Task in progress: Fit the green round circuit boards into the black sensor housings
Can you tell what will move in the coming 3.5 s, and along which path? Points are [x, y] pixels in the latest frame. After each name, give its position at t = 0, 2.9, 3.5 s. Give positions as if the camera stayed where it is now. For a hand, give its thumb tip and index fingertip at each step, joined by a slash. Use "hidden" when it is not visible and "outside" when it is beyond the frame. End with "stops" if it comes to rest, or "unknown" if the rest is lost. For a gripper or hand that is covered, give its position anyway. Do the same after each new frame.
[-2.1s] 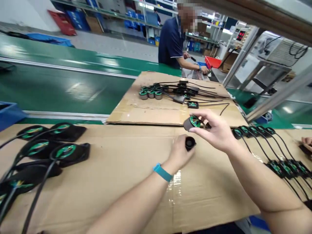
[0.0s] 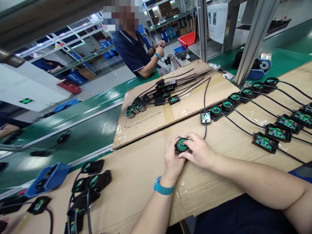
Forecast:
black sensor housing: [181, 147] [117, 158] [107, 164]
green round circuit board with cabled module: [182, 144] [117, 154] [104, 162]
left hand: [185, 148]/[179, 139] [124, 157]/[112, 154] [128, 217]/[122, 229]
right hand: [179, 154]/[181, 144] [190, 149]/[191, 147] [189, 145]/[190, 145]

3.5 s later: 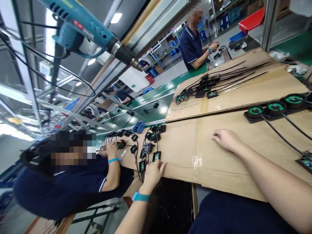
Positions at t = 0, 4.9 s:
left hand: [165, 162]/[162, 166] [183, 145]/[178, 139]

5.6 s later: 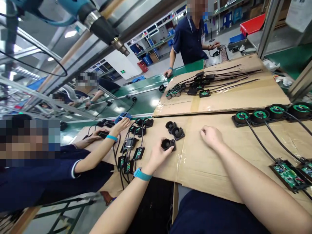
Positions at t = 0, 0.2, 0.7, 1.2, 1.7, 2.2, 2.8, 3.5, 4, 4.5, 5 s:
black sensor housing: [168, 144] [186, 152] [197, 132] [196, 131] [196, 131] [190, 127] [192, 126] [192, 129] [194, 128] [196, 131] [199, 139]
green round circuit board with cabled module: hidden hidden [177, 92] [177, 92] [176, 95] [197, 143] [200, 151] [199, 152] [210, 140] [210, 133] [201, 137]
left hand: [172, 147]/[167, 140] [190, 154]/[185, 145] [204, 138]/[196, 125] [203, 137]/[196, 125] [199, 136]/[197, 125] [197, 129]/[190, 120] [196, 128]/[192, 121] [196, 129]/[190, 120] [198, 132]/[194, 122] [199, 134]/[197, 125] [205, 142]/[204, 132]
right hand: [201, 131]/[201, 133] [201, 131]/[201, 134] [210, 116]/[210, 117] [180, 97]/[180, 91] [175, 97]/[175, 92] [197, 147]/[193, 137] [201, 159]/[194, 145] [200, 159]/[193, 145] [207, 145]/[208, 131] [207, 138]/[209, 128] [199, 144]/[200, 134]

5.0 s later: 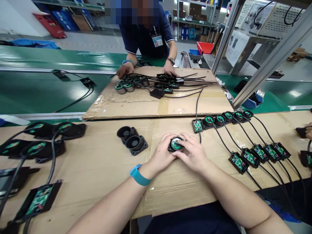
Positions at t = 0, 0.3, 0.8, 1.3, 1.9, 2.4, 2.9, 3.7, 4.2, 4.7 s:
black sensor housing: [174, 146] [175, 146] [173, 148] [169, 144] [164, 134] [181, 130] [198, 125] [202, 125] [205, 125] hidden
green round circuit board with cabled module: [176, 144] [177, 144] [174, 147] [169, 142] [167, 133] [190, 131] [198, 123] [203, 122] [205, 123] hidden
left hand: [180, 148]/[179, 137] [184, 158]/[175, 129] [152, 148]/[159, 128] [177, 147]/[171, 138] [170, 136]/[163, 123] [183, 132]/[181, 121] [198, 127]/[203, 114] [204, 130]/[209, 117] [202, 128]/[210, 120] unknown
right hand: [175, 152]/[176, 141] [174, 152]/[173, 141] [168, 154]/[169, 145] [184, 137]/[188, 129] [180, 206]/[184, 181] [234, 205]/[229, 205] [226, 193]/[233, 167] [228, 123]/[227, 114] [227, 124]/[223, 118] [234, 119]/[237, 114]

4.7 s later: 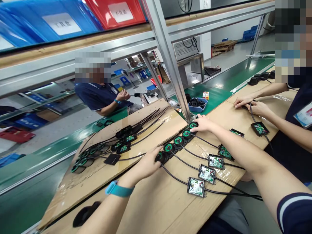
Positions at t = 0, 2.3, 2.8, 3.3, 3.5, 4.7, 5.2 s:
black sensor housing: hidden hidden hidden [159, 156] [162, 158] [165, 151] [182, 140]
green round circuit board with cabled module: hidden hidden hidden [158, 154] [162, 155] [164, 148] [182, 137]
assembled sensor with cabled module: [179, 141] [180, 141] [178, 141] [176, 140] [180, 141] [195, 127] [195, 127]
right hand: [190, 129]/[194, 122] [175, 147]/[181, 135] [176, 147]/[181, 136] [176, 147]/[182, 136] [179, 145]/[183, 135] [162, 156]/[171, 147] [179, 143]/[187, 135]

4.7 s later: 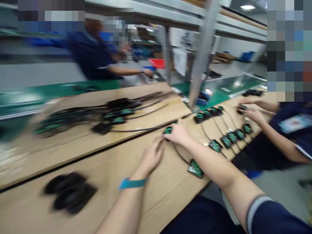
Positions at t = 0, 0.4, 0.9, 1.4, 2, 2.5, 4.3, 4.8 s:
black sensor housing: [169, 133] [188, 126] stops
black sensor housing: [76, 198] [76, 198] [76, 198] [76, 198] [76, 198] [76, 198] [78, 178] [90, 192]
green round circuit board with cabled module: [168, 130] [189, 124] stops
green round circuit board with cabled module: hidden hidden hidden hidden hidden [38, 131] [38, 131] [17, 134]
left hand: [165, 149]/[167, 140] [164, 148]/[164, 141] [165, 148]/[165, 141] [164, 150]/[166, 144] [165, 148]/[165, 143] [166, 149]/[168, 142] [88, 178]/[72, 171] [100, 182]/[87, 189]
right hand: [166, 137]/[174, 131] [184, 128]/[192, 124] [196, 177]/[192, 164] [208, 157]/[202, 152] [216, 152]/[213, 143] [208, 174]/[207, 159] [162, 147]/[160, 137] [47, 134]/[41, 125]

